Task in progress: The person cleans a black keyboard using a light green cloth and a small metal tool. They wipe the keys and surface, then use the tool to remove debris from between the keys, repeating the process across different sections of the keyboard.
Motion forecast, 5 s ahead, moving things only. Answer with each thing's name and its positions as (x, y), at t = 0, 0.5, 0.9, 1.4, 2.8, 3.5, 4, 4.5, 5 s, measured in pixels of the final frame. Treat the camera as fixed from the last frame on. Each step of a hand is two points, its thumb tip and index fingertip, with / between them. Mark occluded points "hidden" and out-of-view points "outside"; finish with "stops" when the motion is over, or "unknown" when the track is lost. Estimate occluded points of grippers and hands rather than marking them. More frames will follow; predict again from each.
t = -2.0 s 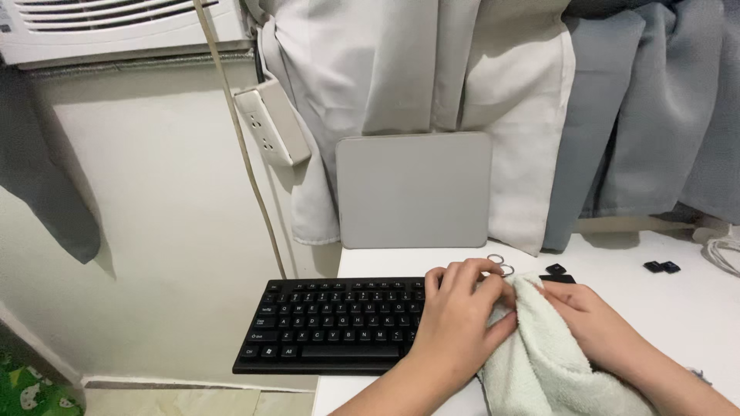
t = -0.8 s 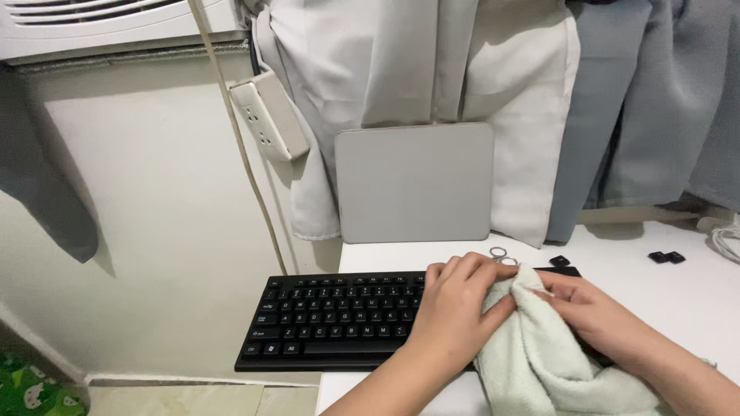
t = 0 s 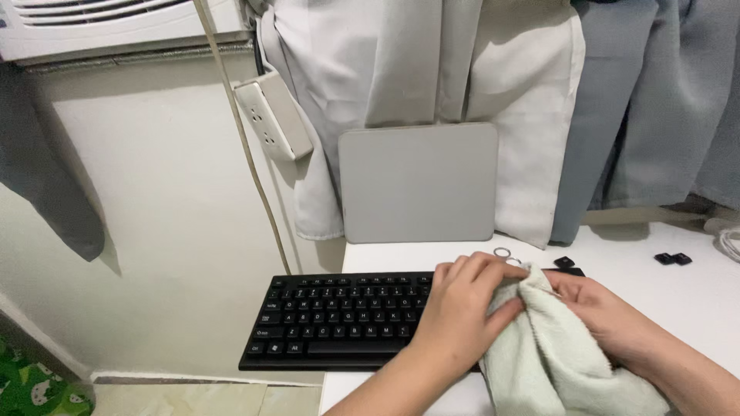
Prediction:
black keycap: hidden (528, 287) (518, 280) (512, 261) (518, 288) hidden hidden (520, 290) hidden
left hand: (524, 307)/(520, 274) (529, 305)/(526, 275) (517, 295)/(511, 271) (521, 285)/(495, 257) (520, 306)/(516, 273) (517, 307)/(511, 278) (522, 307)/(517, 274) (520, 308)/(511, 283) (522, 313)/(511, 279)
right hand: (532, 288)/(518, 294) (556, 265)/(523, 296) (543, 288)/(520, 300) (557, 273)/(529, 293) (536, 289)/(520, 298) (531, 289)/(518, 297) (540, 292)/(521, 296) (555, 285)/(539, 288) (548, 288)/(529, 289)

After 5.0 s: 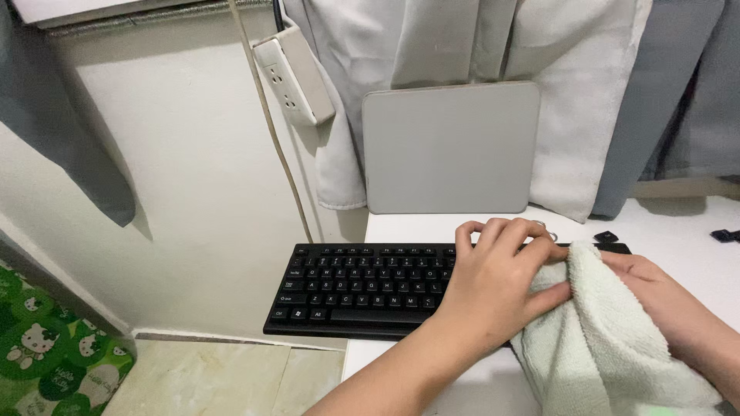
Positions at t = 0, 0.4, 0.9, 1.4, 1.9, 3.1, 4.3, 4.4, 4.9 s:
left hand: (569, 294)/(557, 257) (569, 289)/(558, 257) (565, 288)/(554, 259) (565, 284)/(555, 258) (561, 275)/(555, 253) (567, 291)/(563, 252) (570, 285)/(561, 255) (569, 286)/(557, 256) (562, 285)/(557, 252)
right hand: (593, 268)/(569, 269) (589, 271)/(567, 270) (587, 268)/(563, 268) (582, 272)/(561, 275) (581, 272)/(557, 273) (582, 256)/(563, 281) (595, 260)/(569, 270) (593, 262)/(571, 274) (580, 262)/(554, 273)

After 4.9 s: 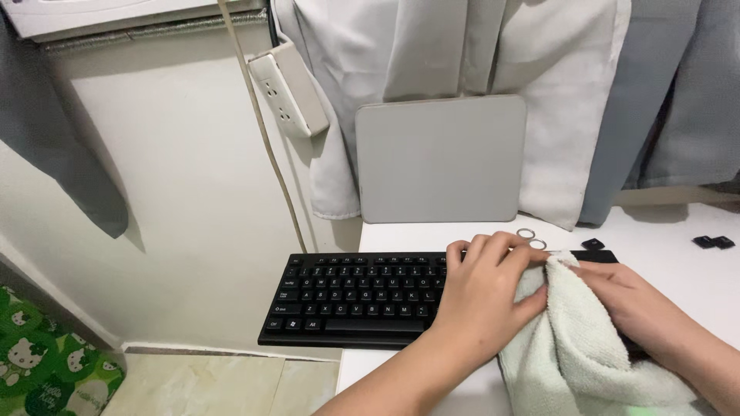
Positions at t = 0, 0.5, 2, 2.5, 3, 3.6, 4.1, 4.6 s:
light green cloth: (569, 347) (564, 349) outside outside stops
left hand: (548, 292)/(542, 260) (544, 292)/(542, 259) (569, 296)/(554, 282) (566, 302)/(550, 287) (569, 301)/(551, 287) (563, 300)/(548, 284) (568, 301)/(554, 289) (566, 302)/(556, 289)
right hand: (566, 269)/(542, 280) (558, 270)/(544, 294) outside (636, 330)/(583, 276) (631, 334)/(576, 279) (592, 330)/(572, 280) (574, 379)/(579, 282) (569, 373)/(575, 278)

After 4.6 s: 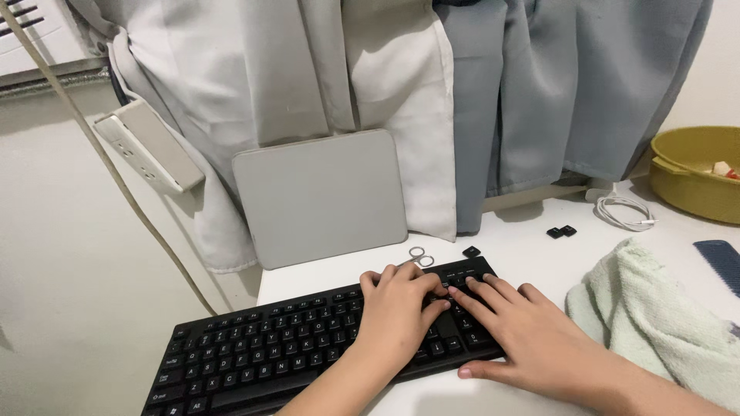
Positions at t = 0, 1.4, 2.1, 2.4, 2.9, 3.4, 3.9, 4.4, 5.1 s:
small metal scissors: (417, 258) (417, 258) (417, 258) (417, 258) (417, 258) (417, 258) (417, 258) (408, 261) (496, 272)
left hand: (446, 308)/(437, 298) (433, 320)/(443, 288) (430, 325)/(441, 300) (439, 328)/(441, 304) (442, 328)/(442, 311) (436, 317)/(442, 293) (452, 311)/(454, 297) (452, 326)/(455, 305) (449, 325)/(448, 307)
right hand: (455, 375)/(451, 284) (458, 371)/(458, 284) (464, 380)/(456, 283) (463, 381)/(458, 289) (463, 380)/(457, 296) (461, 348)/(455, 284) (481, 287)/(475, 267) (422, 271)/(409, 256) (492, 280)/(520, 282)

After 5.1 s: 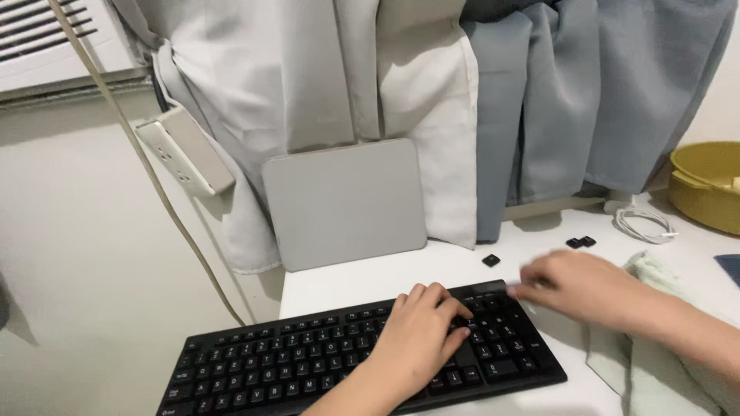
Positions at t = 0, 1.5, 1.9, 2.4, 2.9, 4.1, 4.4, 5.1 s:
black keycap: hidden (460, 303) (448, 289) (455, 295) (463, 302) (467, 299) (464, 299) (460, 312)
small metal scissors: (515, 285) (508, 289) (457, 269) stops
left hand: (466, 336)/(464, 318) (456, 313)/(448, 309) (442, 301)/(434, 294) (444, 301)/(439, 292) (462, 319)/(458, 294) (460, 313)/(449, 297) (461, 314)/(447, 303) (459, 324)/(446, 312)
right hand: (509, 292)/(538, 296) (527, 299)/(535, 299) (467, 267)/(467, 266) (464, 282)/(457, 302) (469, 299)/(461, 315) (476, 303)/(481, 318) (494, 323)/(493, 289) (482, 374)/(471, 304)

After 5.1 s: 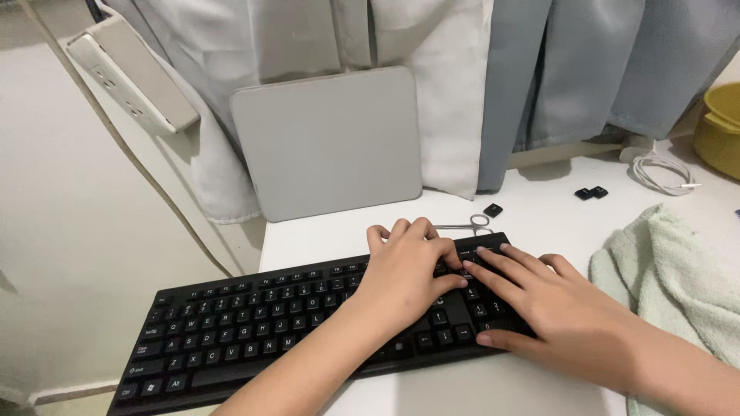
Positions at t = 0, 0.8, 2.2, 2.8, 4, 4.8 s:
left hand: (462, 286)/(448, 273) (456, 280)/(450, 270) (452, 278)/(449, 264) (456, 280)/(446, 264) (438, 292)/(448, 273) (447, 313)/(450, 286)
right hand: (484, 339)/(476, 263) (471, 359)/(473, 262) (470, 354)/(471, 260) (471, 359)/(472, 260) (472, 358)/(470, 261) (474, 364)/(473, 273)

